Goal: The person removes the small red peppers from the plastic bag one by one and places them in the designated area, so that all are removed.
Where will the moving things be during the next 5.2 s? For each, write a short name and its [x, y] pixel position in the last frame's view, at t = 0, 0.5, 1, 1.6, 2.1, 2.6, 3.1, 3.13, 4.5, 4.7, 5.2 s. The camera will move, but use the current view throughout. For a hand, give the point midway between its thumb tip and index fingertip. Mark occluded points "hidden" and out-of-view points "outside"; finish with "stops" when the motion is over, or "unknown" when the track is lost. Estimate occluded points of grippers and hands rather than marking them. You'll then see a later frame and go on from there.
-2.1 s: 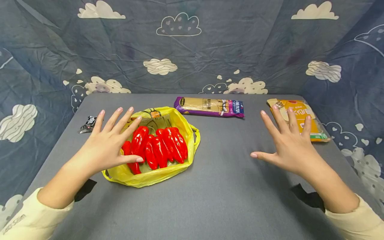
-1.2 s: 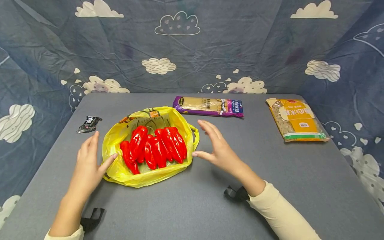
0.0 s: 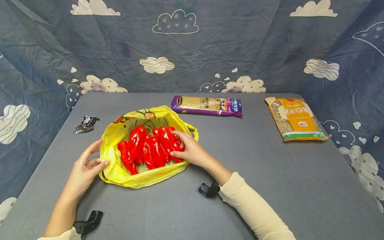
small red pepper: [169, 145] [169, 144] [182, 148] [226, 142] [227, 141] [223, 141] stops
right hand: [176, 142] [176, 142] [189, 145] [233, 139] [233, 140] [230, 140] [231, 135] [230, 134] [183, 141] [180, 141] [179, 141]

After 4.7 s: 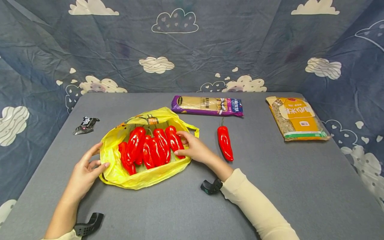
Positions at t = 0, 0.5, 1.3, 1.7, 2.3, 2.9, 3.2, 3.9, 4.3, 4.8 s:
small red pepper: [175, 141] [173, 143] [200, 149] [234, 137] [233, 142] stops
right hand: [181, 142] [180, 142] [208, 149] [242, 136] [240, 140] [238, 139] [239, 136] [183, 137] [166, 147] [158, 147]

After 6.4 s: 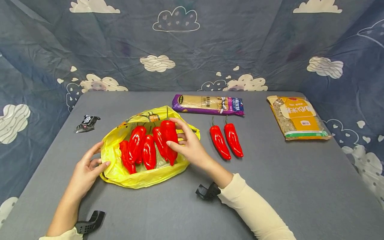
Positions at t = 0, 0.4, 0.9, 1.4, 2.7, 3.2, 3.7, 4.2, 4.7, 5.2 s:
small red pepper: [170, 141] [227, 131] [245, 138] [241, 145] stops
small red pepper: [160, 142] [160, 142] [160, 142] [160, 142] [160, 142] [160, 142] [161, 143] [162, 145] [179, 153] [240, 138]
right hand: [175, 131] [233, 117] [250, 126] [246, 133] [185, 129] [170, 138] [166, 141] [167, 141] [185, 149] [245, 135]

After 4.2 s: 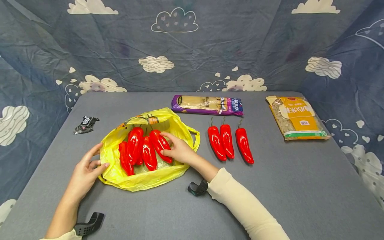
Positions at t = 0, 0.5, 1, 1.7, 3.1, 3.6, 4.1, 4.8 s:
small red pepper: [161, 146] [178, 154] [239, 139] [251, 143] stops
small red pepper: [135, 144] [135, 144] [135, 144] [135, 144] [135, 144] [135, 144] [135, 144] [145, 151]
right hand: [166, 142] [184, 150] [245, 135] [257, 140] [166, 139] [144, 143] [138, 143] [154, 149]

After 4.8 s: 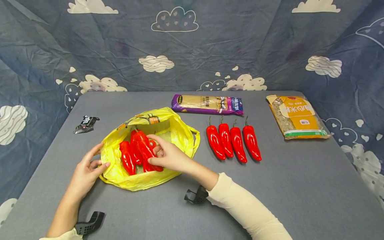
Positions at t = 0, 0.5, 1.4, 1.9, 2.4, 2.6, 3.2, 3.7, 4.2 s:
small red pepper: [145, 150] [196, 160] [224, 180] [225, 179] [221, 181] stops
right hand: [154, 148] [203, 158] [227, 175] [231, 172] [217, 153] [195, 145] [158, 145] [152, 148] [152, 149]

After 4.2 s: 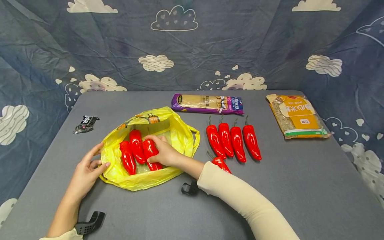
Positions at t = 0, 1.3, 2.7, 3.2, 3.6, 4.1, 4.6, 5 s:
small red pepper: [152, 155] [215, 148] [238, 185] [234, 172] stops
right hand: [152, 148] [217, 138] [237, 171] [238, 156] [197, 141] [157, 145] [144, 145] [142, 147]

